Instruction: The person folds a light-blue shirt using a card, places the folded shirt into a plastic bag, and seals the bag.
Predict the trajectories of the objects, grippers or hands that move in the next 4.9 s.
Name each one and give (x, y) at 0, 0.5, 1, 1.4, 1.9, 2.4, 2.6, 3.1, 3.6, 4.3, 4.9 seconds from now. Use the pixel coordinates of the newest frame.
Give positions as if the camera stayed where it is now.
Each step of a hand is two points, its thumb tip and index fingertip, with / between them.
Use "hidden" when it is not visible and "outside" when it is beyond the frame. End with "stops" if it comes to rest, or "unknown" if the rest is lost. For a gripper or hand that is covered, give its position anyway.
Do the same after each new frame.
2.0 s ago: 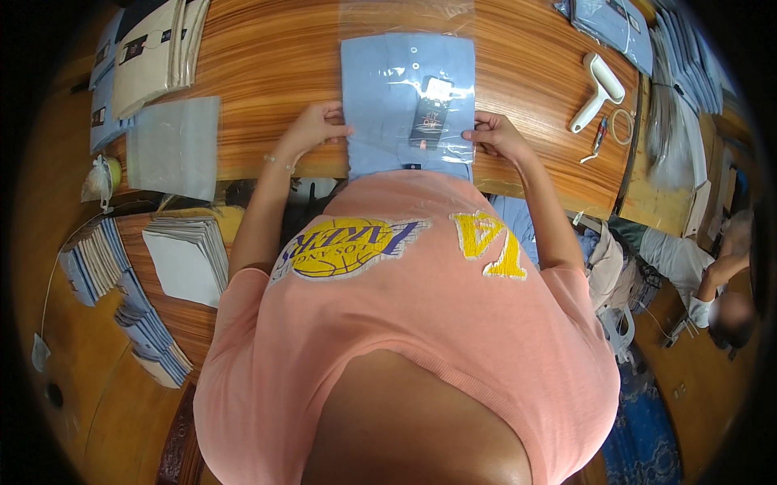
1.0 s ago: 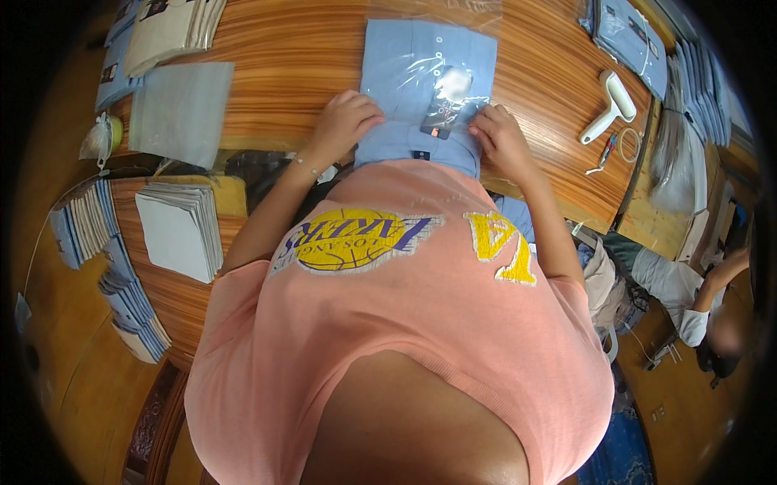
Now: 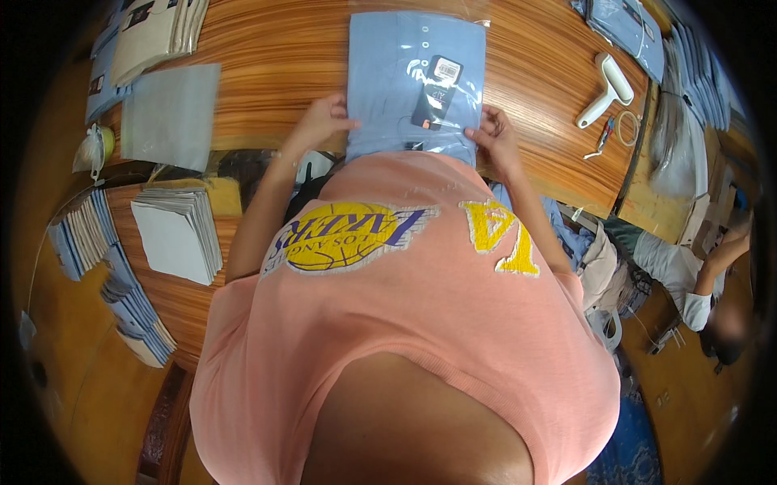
folded light-blue shirt: (415, 87) (411, 85) (411, 80) (420, 37) (410, 12) outside outside outside outside outside (438, 15)
clear plastic bag: (416, 76) (412, 80) (412, 81) (420, 42) (411, 21) (400, 4) outside (407, 0) (405, 6) outside (438, 32)
left hand: (361, 122)/(360, 104) (356, 156)/(349, 155) (353, 140)/(348, 138) (359, 88)/(357, 78) (352, 67)/(337, 48) (406, 113)/(407, 83) (420, 75)/(418, 33) (439, 57)/(433, 17) (420, 89)/(412, 51) (390, 9)/outside (409, 101)/(413, 90)
right hand: (467, 128)/(477, 108) (463, 159)/(471, 146) (465, 133)/(473, 129) (467, 92)/(471, 90) (466, 84)/(470, 72) (409, 73)/(410, 66) (423, 62)/(423, 58) (420, 75)/(422, 67) (452, 55)/(453, 48) (478, 32)/(453, 12) (489, 73)/(497, 60)

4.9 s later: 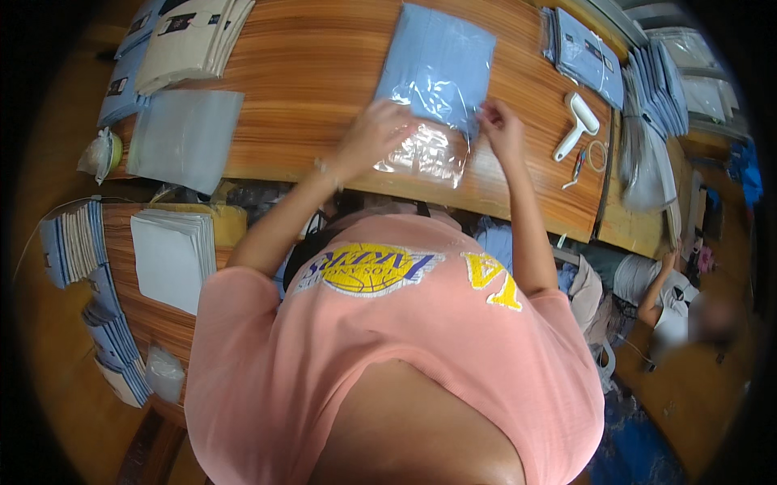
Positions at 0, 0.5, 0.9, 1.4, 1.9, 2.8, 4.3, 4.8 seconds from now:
folded light-blue shirt: (437, 67) (428, 67) (425, 64) (417, 72) (418, 86) (418, 86) (418, 78) (417, 78)
clear plastic bag: (435, 82) (428, 81) (426, 76) (418, 85) (421, 96) (399, 91) (417, 77) (416, 77)
left hand: (413, 142)/(415, 133) (410, 149)/(419, 126) (438, 146)/(434, 117) (390, 173)/(384, 157) (364, 135)/(367, 131) (333, 129)/(343, 123) (362, 86)/(360, 92) (363, 85)/(359, 90)
right hand: (476, 118)/(482, 107) (441, 120)/(432, 103) (441, 111)/(429, 81) (420, 132)/(418, 107) (360, 158)/(359, 151) (465, 179)/(468, 166) (469, 102)/(467, 106) (469, 103)/(467, 105)

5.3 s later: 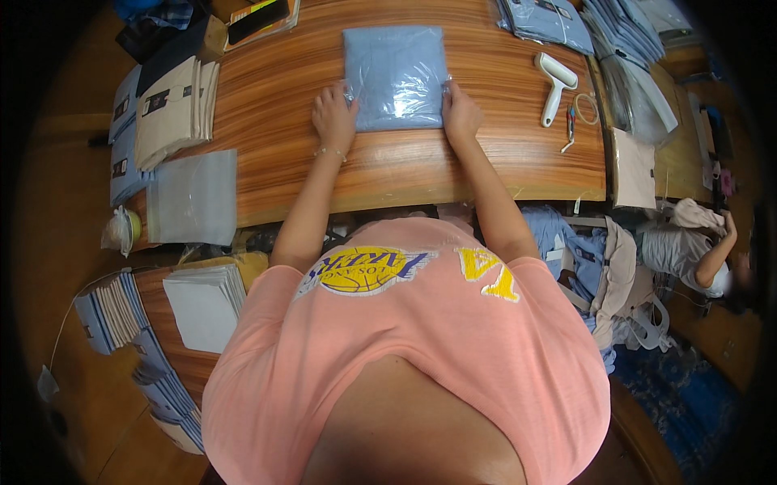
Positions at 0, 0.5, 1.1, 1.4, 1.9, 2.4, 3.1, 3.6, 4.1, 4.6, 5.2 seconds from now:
folded light-blue shirt: (395, 78) (397, 77) (396, 49) (393, 89) (390, 86) (394, 88) (399, 93) (404, 146) (514, 48) (533, 1) outside
clear plastic bag: (395, 78) (397, 77) (396, 49) (393, 89) (390, 86) (394, 88) (399, 93) (404, 146) (514, 48) (533, 1) outside
left hand: (355, 99)/(346, 89) (344, 114)/(332, 92) outside (388, 44)/(377, 34) (388, 54)/(379, 43) (378, 75)/(362, 52) (364, 63)/(343, 51) (352, 122)/(375, 113) (362, 92)/(366, 88) (347, 114)/(339, 109) (345, 103)/(334, 98)
right hand: (443, 94)/(446, 87) (454, 110)/(461, 90) (438, 3)/outside (394, 43)/(399, 31) unknown

